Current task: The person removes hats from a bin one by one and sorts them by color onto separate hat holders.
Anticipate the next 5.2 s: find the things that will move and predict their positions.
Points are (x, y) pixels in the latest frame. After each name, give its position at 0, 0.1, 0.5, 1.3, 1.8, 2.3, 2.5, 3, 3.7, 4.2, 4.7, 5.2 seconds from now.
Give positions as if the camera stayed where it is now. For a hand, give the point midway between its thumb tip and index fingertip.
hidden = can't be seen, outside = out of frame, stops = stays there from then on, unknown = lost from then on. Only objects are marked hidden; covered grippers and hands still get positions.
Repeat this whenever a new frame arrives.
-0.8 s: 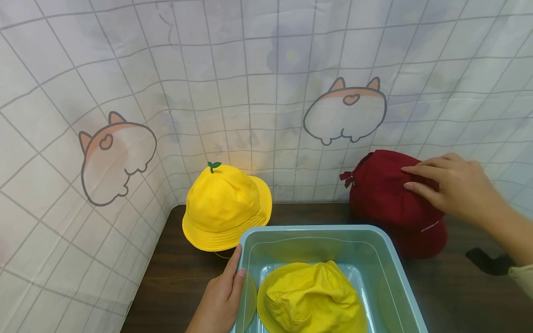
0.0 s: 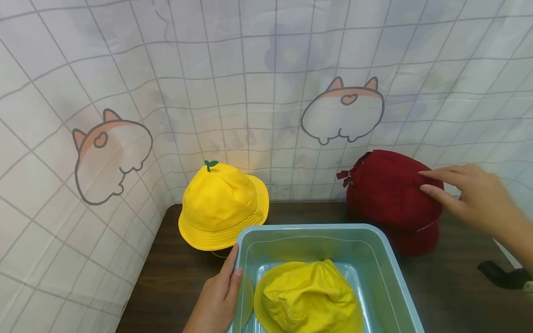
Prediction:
plain yellow bucket hat: (308, 297) (308, 297) (308, 297) (308, 297) (308, 297) (308, 297) (308, 297) (305, 304) (307, 302) (304, 293) (296, 250) (248, 176)
right hand: (417, 183) (416, 184) (414, 187) (373, 186) (320, 233) (302, 270) (298, 279) (297, 291) (306, 275) (310, 251) (305, 195) (254, 117)

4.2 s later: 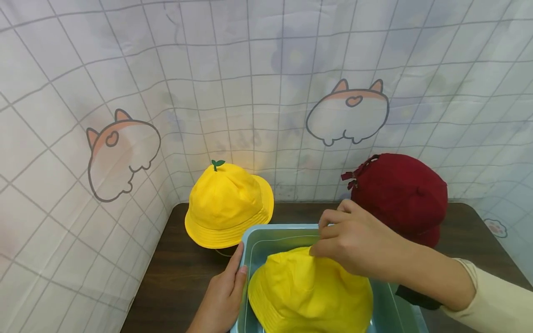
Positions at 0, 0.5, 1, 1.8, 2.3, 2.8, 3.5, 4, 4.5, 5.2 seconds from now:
plain yellow bucket hat: (309, 290) (302, 248) (255, 175) (213, 170) (217, 189) (222, 197) (223, 191) (224, 191) (224, 195) (228, 202)
left hand: (246, 249) (246, 251) (246, 248) (247, 248) (247, 248) (246, 248) (195, 226) (184, 217) (187, 218) (192, 224)
right hand: (315, 250) (310, 194) (261, 118) (206, 124) (208, 147) (213, 160) (260, 147) (259, 182) (266, 188) (269, 197)

